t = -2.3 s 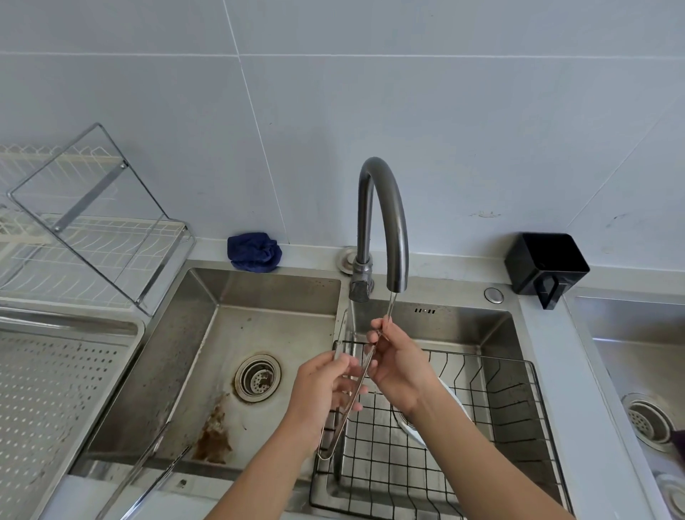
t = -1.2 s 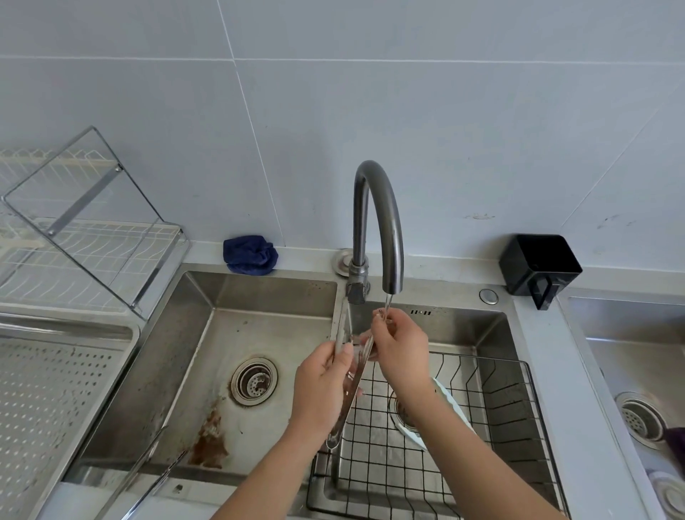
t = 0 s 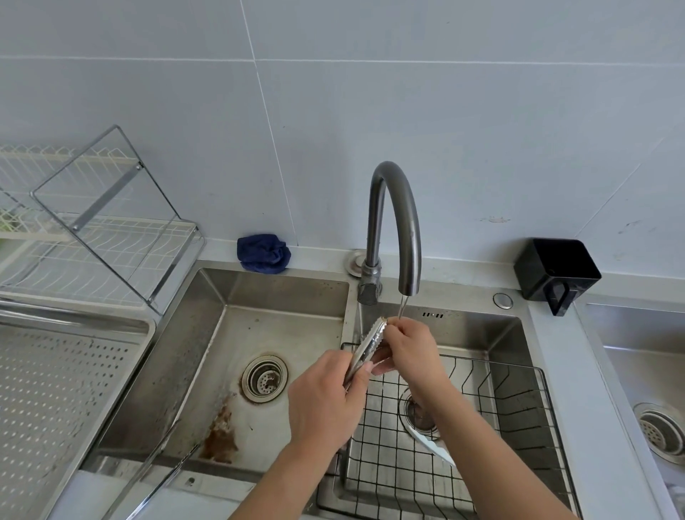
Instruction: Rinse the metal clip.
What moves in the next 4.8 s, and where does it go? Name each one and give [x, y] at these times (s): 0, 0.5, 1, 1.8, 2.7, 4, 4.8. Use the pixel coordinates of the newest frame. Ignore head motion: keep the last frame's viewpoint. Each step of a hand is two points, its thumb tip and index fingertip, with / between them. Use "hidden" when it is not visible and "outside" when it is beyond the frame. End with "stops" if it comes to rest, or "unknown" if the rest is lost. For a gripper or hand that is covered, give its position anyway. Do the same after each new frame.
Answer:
left hand: [363, 362]/[351, 376] [365, 358]/[352, 377] [363, 353]/[350, 375] [362, 324]/[381, 342] [365, 322]/[399, 346] [363, 367]/[365, 380] [352, 367]/[349, 387]
right hand: [386, 332]/[372, 341] [391, 320]/[379, 329] [378, 322]/[373, 325] [371, 321]/[368, 343] [375, 335]/[367, 330] [386, 319]/[375, 331] [387, 333]/[372, 327]

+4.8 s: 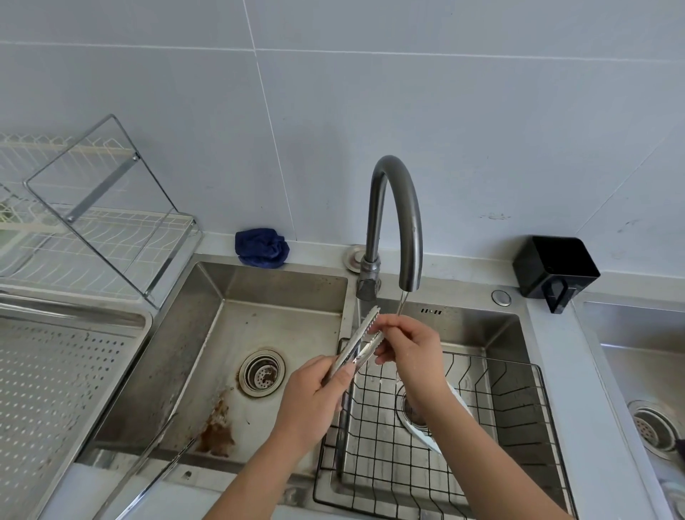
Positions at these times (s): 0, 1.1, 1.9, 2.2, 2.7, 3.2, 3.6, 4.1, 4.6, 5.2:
metal tongs: [348, 354] [341, 358] [348, 363] [359, 377] [383, 363] [412, 356] [420, 361] [427, 351] [438, 328] [407, 344]
left hand: [350, 362]/[348, 383] [342, 362]/[331, 386] [343, 359]/[339, 381] [348, 347]/[368, 369] [379, 325]/[392, 348] [401, 299]/[433, 315] [411, 307]/[415, 318] [397, 307]/[410, 300] [411, 315]/[425, 328] [377, 289]/[383, 294]
right hand: [385, 329]/[371, 323] [387, 333]/[370, 330] [386, 328]/[372, 322] [393, 302]/[377, 321] [380, 321]/[379, 333] [399, 295]/[398, 324] [402, 298]/[407, 308] [398, 330]/[396, 323] [408, 339]/[405, 333] [383, 357]/[384, 356]

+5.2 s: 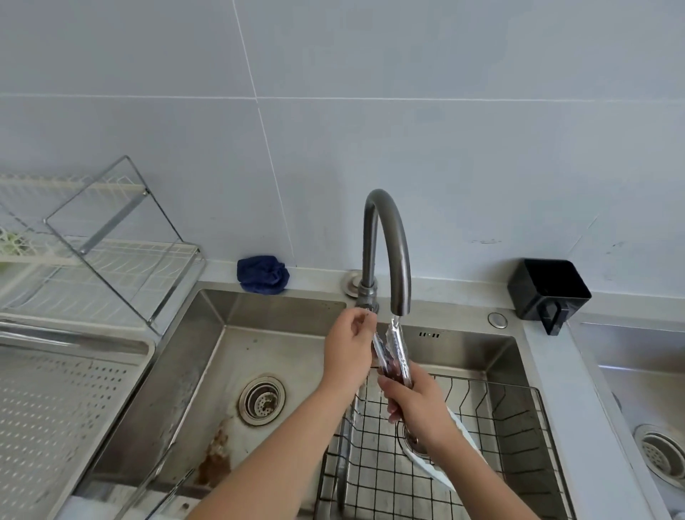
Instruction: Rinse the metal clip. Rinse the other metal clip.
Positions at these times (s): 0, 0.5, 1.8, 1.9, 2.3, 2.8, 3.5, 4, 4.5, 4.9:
metal tongs: [396, 367] [369, 353] [449, 435] [453, 445] [452, 466] [459, 444] stops
metal tongs: [150, 493] [150, 493] [150, 493] [150, 493] [150, 493] [150, 493] [150, 493] outside outside outside
left hand: [372, 314]/[379, 318] [339, 314]/[347, 321] [361, 450]/[354, 408] [359, 451]/[354, 411] [355, 455]/[353, 419] [356, 443]/[352, 405] [192, 490]/[171, 451] [174, 499]/[140, 502] [206, 469]/[201, 473] [307, 441]/[330, 443]
right hand: [380, 381]/[380, 380] [347, 316]/[349, 332] [447, 454]/[450, 436] [452, 465]/[458, 437] [450, 476]/[456, 450] [393, 475]/[405, 449] [392, 483]/[406, 451] [395, 486]/[407, 451] [395, 482]/[406, 449] [393, 466]/[402, 442]

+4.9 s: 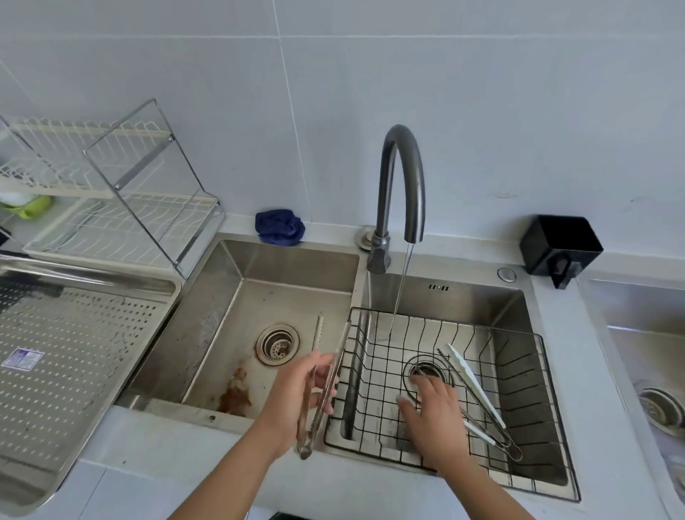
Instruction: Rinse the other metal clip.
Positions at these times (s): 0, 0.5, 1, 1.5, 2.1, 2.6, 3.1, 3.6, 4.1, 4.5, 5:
metal tongs: [319, 388] [359, 361] [366, 349] [371, 351] [366, 339] [368, 337] [371, 338] [374, 333] [386, 326] [383, 321] [386, 333]
left hand: [323, 355]/[344, 364] [368, 330]/[371, 353] [375, 310]/[388, 320] [382, 312]/[387, 337] [380, 329]/[385, 335] [375, 326]/[377, 335] [375, 309]/[386, 309] [377, 308]/[385, 318] [381, 298]/[397, 294] [382, 272]/[414, 302] [394, 291]/[406, 302]
right hand: [399, 395]/[408, 377] [385, 305]/[374, 319] [390, 298]/[385, 299] [400, 298]/[393, 292] [391, 298]/[382, 300] [393, 287]/[385, 300] [395, 281]/[390, 291] [395, 262]/[392, 274] [400, 281]/[404, 293] [379, 327]/[386, 328] [393, 297]/[400, 296]

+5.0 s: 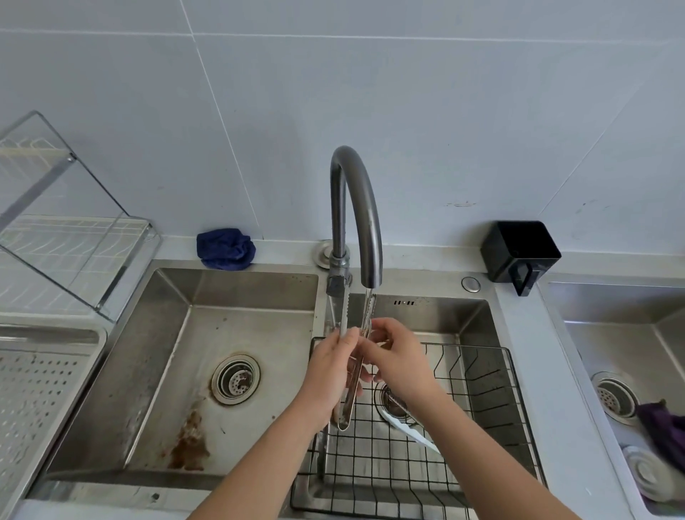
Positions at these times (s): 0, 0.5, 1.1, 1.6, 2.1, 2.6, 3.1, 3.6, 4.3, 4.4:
metal tongs: [352, 365] [341, 341] [335, 340] [330, 369] [336, 362] [349, 355] [356, 352] [365, 326] [325, 336] [327, 338]
left hand: [356, 328]/[370, 338] [350, 341]/[354, 361] [342, 342]/[342, 364] [331, 333]/[344, 343] [329, 322]/[350, 344] [352, 320]/[370, 341] [363, 316]/[381, 314] [362, 304]/[377, 308] [336, 338]/[331, 322] [338, 339]/[334, 321]
right hand: [355, 334]/[363, 328] [367, 312]/[359, 316] [357, 305]/[348, 316] [357, 296]/[348, 301] [350, 306]/[346, 308] [351, 296]/[343, 320] [357, 321]/[354, 310] [351, 330]/[357, 298] [349, 313]/[340, 327] [351, 316]/[341, 331]

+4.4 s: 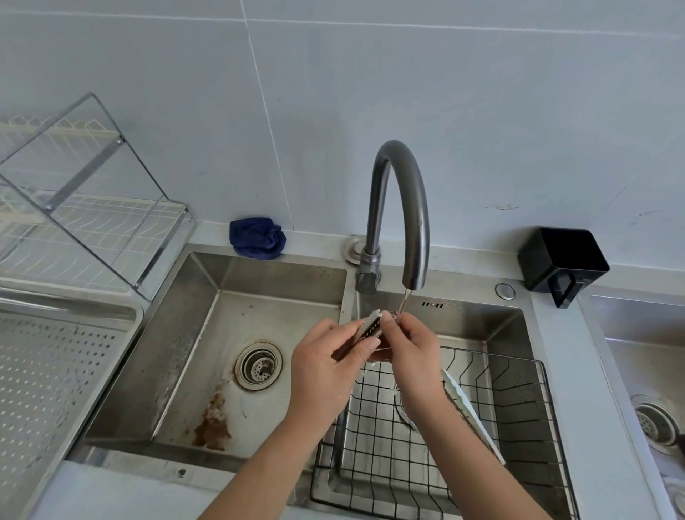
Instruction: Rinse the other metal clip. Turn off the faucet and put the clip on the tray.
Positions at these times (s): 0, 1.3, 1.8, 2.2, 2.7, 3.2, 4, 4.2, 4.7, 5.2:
metal tongs: [360, 336] [431, 399] [429, 429] [429, 432] [429, 432] [429, 432] [429, 432] [429, 432] [425, 425] [417, 430]
white-tipped tongs: [471, 418] [471, 418] [471, 418] [471, 418] [471, 418] [471, 418] [471, 418] [471, 418] [507, 457] [513, 455]
left hand: [370, 338]/[367, 320] [365, 386]/[348, 338] [357, 399]/[350, 352] [355, 400]/[350, 354] [351, 406]/[350, 360] [351, 405]/[351, 360] [385, 425]/[387, 420] [406, 425]/[410, 434] [421, 412]/[420, 431] [404, 419]/[408, 424]
right hand: [383, 315]/[372, 329] [429, 414]/[442, 393] [424, 438]/[445, 420] [414, 342]/[420, 331] [367, 277]/[376, 297] [366, 268]/[380, 283] [485, 438]/[480, 443] [496, 441]/[492, 435] [506, 458]/[496, 455] [503, 441]/[507, 448]

